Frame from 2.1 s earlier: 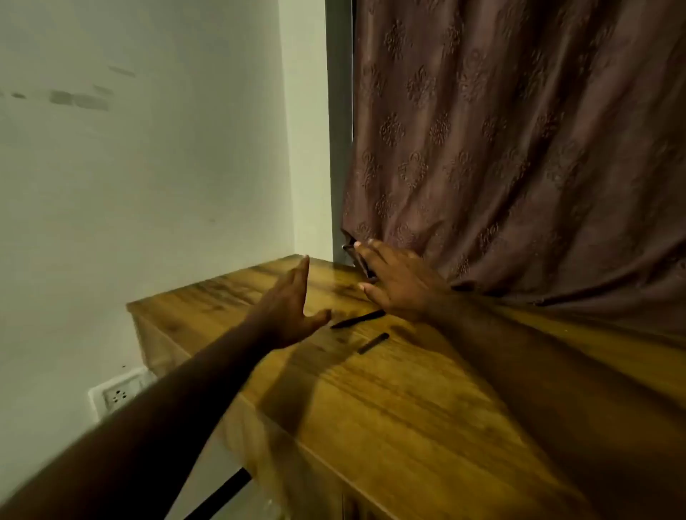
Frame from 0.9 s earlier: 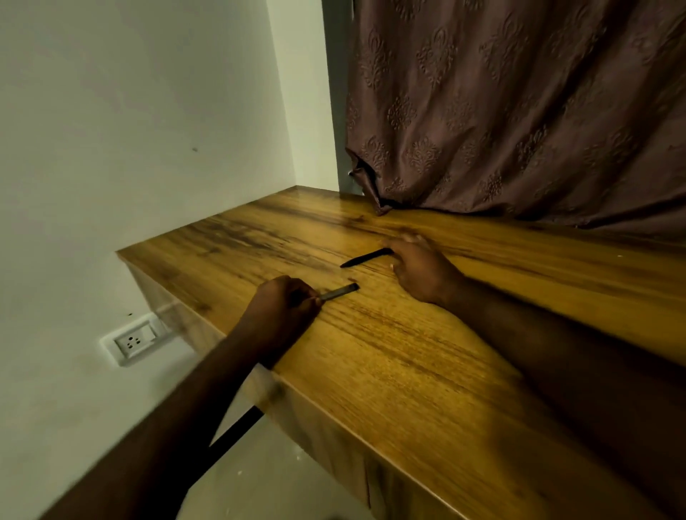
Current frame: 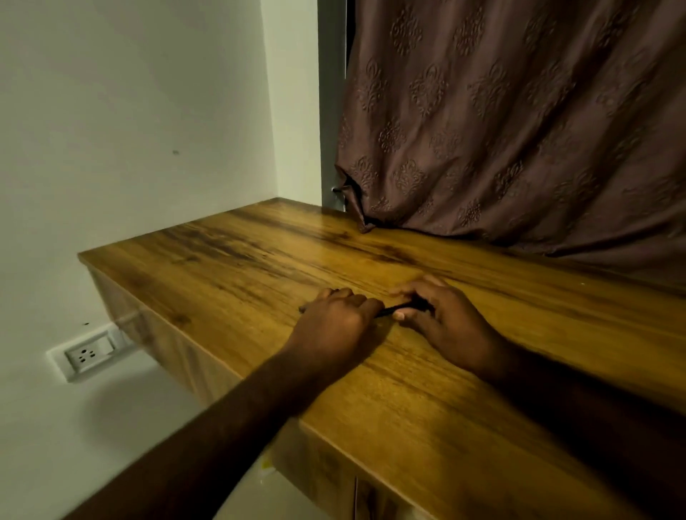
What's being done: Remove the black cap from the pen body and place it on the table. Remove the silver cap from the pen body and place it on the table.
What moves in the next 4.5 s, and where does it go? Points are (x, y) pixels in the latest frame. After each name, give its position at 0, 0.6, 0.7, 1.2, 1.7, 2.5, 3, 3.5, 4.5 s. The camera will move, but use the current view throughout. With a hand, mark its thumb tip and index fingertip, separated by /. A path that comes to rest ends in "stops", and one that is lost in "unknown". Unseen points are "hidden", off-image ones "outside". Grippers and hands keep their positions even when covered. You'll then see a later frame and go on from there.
black pen body: (384, 311) (377, 304) (374, 312) (360, 310) (359, 307) (363, 314) (368, 312) (363, 312) (362, 311)
tiny silver-white pen plug: hidden hidden hidden (394, 299) (388, 299) (396, 311) (411, 298) hidden hidden
left hand: (390, 325)/(387, 301) (379, 313)/(370, 293) (384, 317)/(376, 287) (373, 309)/(367, 307) (373, 306)/(368, 300) (374, 318)/(376, 314) (374, 307)/(362, 317) (371, 309)/(365, 312) (370, 309)/(365, 309)
right hand: (396, 313)/(386, 294) (416, 288)/(418, 301) (409, 293)/(413, 305) (403, 296)/(401, 298) (405, 306)/(398, 304) (395, 313)/(393, 311) (413, 300)/(415, 303) (436, 300)/(432, 297) (409, 300)/(406, 299)

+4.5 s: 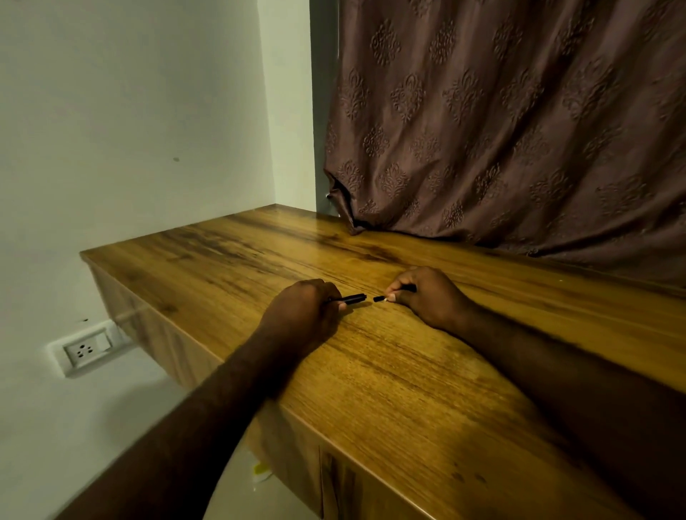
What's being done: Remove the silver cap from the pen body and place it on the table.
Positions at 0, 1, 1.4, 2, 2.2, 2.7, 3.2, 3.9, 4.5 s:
black pen body: (337, 301) (339, 303) (340, 303) (339, 304) (339, 303) (327, 287) (356, 255) (321, 302) (325, 307)
small black pen cap: (379, 298) (384, 308) (388, 301) (394, 293) (394, 292) hidden hidden hidden hidden
dark square tube cap: hidden hidden hidden hidden hidden hidden (320, 287) (321, 287) (335, 286)
left hand: (345, 301)/(342, 301) (345, 301)/(342, 302) (346, 302)/(342, 302) (346, 302)/(343, 301) (346, 301)/(340, 302) (336, 293)/(335, 285) (305, 268)/(273, 238) (292, 297)/(289, 302) (304, 303)/(299, 293)
right hand: (387, 295)/(384, 295) (385, 310)/(382, 304) (396, 294)/(394, 294) (396, 296)/(394, 287) (405, 277)/(402, 275) (356, 296)/(359, 277) (379, 283)/(374, 288) (372, 298)/(368, 299) (374, 298)/(363, 290)

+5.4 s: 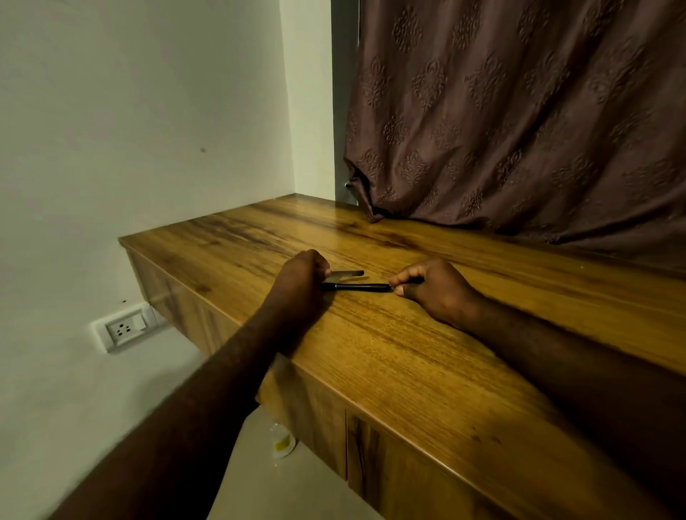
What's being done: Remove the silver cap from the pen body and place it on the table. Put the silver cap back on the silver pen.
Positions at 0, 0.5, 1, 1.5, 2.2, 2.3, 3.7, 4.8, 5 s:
silver-grey pen tube: (344, 274) (380, 280) (377, 279) (379, 279) (380, 290) (378, 291) (376, 292) (382, 283) (383, 282)
dark square tube cap: (360, 273) (399, 278) (396, 276) (403, 278) (392, 279) (402, 271) hidden hidden hidden
left hand: (330, 287)/(328, 270) (352, 281)/(359, 280) (357, 286)/(358, 284) (355, 287)/(359, 274) (373, 299)/(375, 300) (372, 297)/(373, 298) (372, 291)/(377, 286) (379, 282)/(384, 277) (380, 281)/(387, 277)
right hand: (396, 291)/(390, 282) (403, 260)/(395, 268) (395, 270)/(391, 265) (403, 283)/(400, 270) (392, 280)/(387, 276) (403, 271)/(397, 271) (411, 304)/(396, 305) (403, 288)/(398, 297) (405, 290)/(403, 295)

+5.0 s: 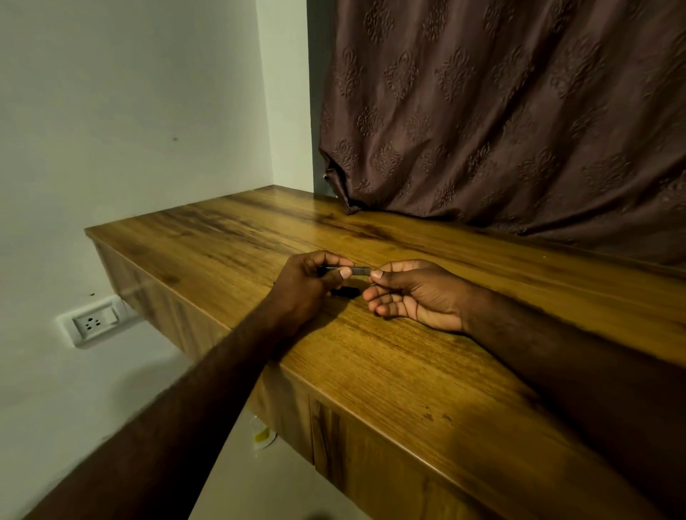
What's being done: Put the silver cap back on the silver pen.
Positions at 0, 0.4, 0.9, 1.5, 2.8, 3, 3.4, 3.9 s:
thin pencil lead: hidden hidden hidden hidden (375, 272) (376, 271) (373, 268) (412, 271)
left hand: (348, 269)/(353, 265) (346, 269)/(350, 263) (358, 269)/(361, 265) (362, 259)/(362, 259) (351, 274)/(352, 273) (351, 274)/(352, 274) (347, 272)/(349, 271) (345, 267)/(348, 265)
right hand: (371, 278)/(369, 283) (375, 275)/(369, 281) (376, 270)/(367, 290) (379, 259)/(370, 282) (378, 268)/(377, 284) (383, 273)/(380, 283) (380, 269)/(376, 276) (398, 252)/(396, 259)

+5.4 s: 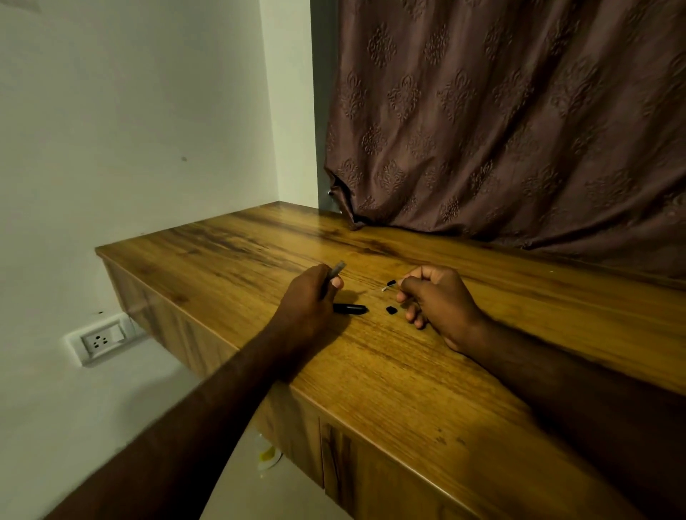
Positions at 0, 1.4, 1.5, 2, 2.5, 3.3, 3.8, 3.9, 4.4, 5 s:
silver-grey pen tube: (332, 274) (332, 276) (331, 275) (331, 278) (329, 275) (348, 291) (353, 294) (353, 296) (358, 311) (363, 281)
dark square tube cap: (391, 310) (391, 310) (391, 310) (391, 310) (391, 310) (376, 287) (371, 290) (370, 294) hidden hidden
left hand: (338, 276)/(338, 285) (336, 288)/(339, 290) (335, 288)/(339, 290) (335, 294)/(342, 290) (334, 285)/(335, 285) (346, 300)/(349, 296) (348, 303)/(350, 300) (347, 304)/(349, 302) (352, 312)/(354, 313) (318, 273)/(307, 258)
right hand: (402, 283)/(398, 287) (397, 273)/(398, 281) (398, 279)/(399, 286) (395, 287)/(394, 293) (404, 271)/(409, 284) (377, 290)/(374, 285) (373, 292)/(367, 287) (372, 295)/(365, 289) (370, 310)/(369, 284) (385, 282)/(379, 282)

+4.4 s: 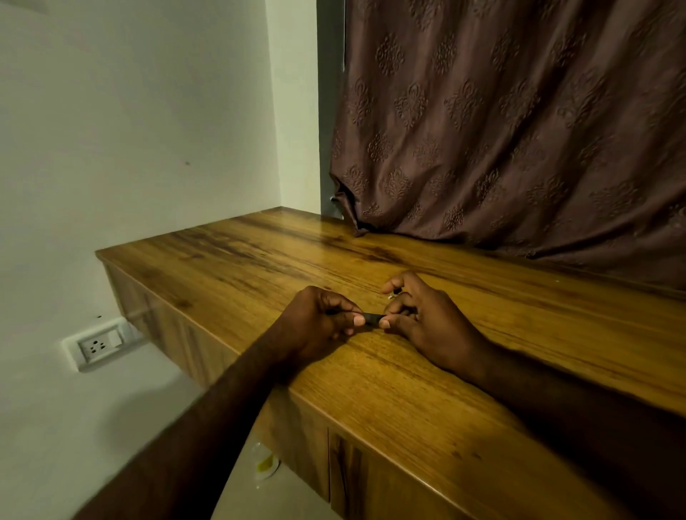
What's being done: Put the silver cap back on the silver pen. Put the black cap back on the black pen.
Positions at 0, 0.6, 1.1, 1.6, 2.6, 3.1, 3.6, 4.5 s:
black pen body: (356, 314) (356, 314) (356, 314) (356, 314) (344, 307) (345, 306) (337, 288) (330, 282)
silver-grey pen tube: (368, 319) (373, 290) (312, 289) (301, 279) (301, 280) (301, 280) hidden hidden
left hand: (360, 320)/(362, 322) (325, 281)/(315, 265) (292, 290)/(294, 299) (285, 286)/(284, 287) (344, 316)/(347, 307) (347, 312)/(345, 307) (339, 295)/(331, 291) (331, 288)/(329, 287)
right hand: (379, 319)/(379, 292) (394, 291)/(388, 291) (326, 283)/(331, 289) (317, 271)/(326, 270) (397, 299)/(400, 299) (397, 296)/(398, 300) (401, 281)/(401, 288) (401, 295)/(401, 299)

